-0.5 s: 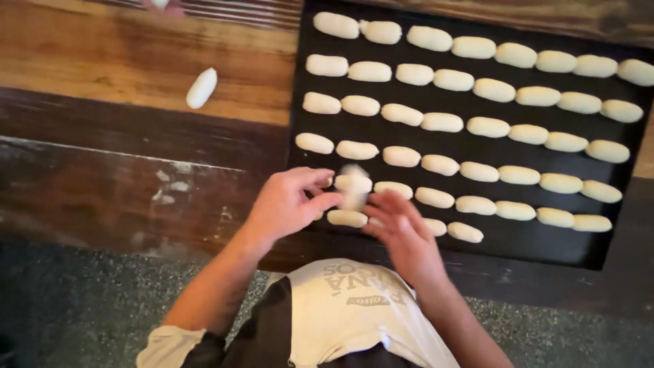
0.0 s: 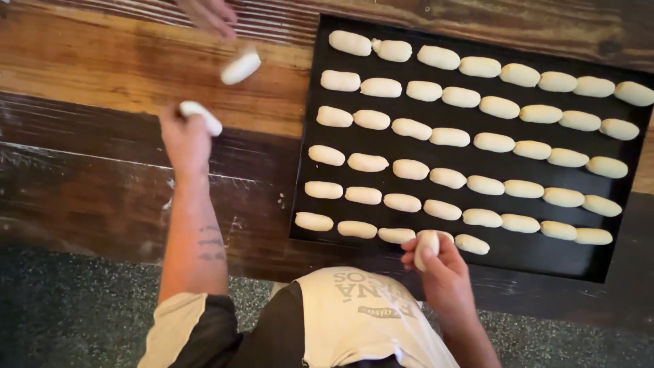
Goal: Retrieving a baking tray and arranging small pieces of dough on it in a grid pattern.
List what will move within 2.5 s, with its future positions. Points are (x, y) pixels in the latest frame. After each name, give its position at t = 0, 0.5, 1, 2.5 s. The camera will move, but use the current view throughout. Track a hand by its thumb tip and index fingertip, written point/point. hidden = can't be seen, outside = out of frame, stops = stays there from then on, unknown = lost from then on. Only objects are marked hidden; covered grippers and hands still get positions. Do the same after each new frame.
small oblong dough piece: (426, 249) (483, 271) (531, 254) (530, 253)
small oblong dough piece: (201, 118) (253, 88) (441, 251) (633, 270)
small oblong dough piece: (241, 67) (266, 79) (451, 240) (570, 258)
left hand: (196, 119)/(190, 108) (265, 91)/(253, 91) (450, 259)/(440, 234) (531, 257)/(526, 246)
right hand: (419, 248)/(413, 240) (477, 277)/(489, 266) (520, 273)/(527, 251) (540, 292)/(559, 255)

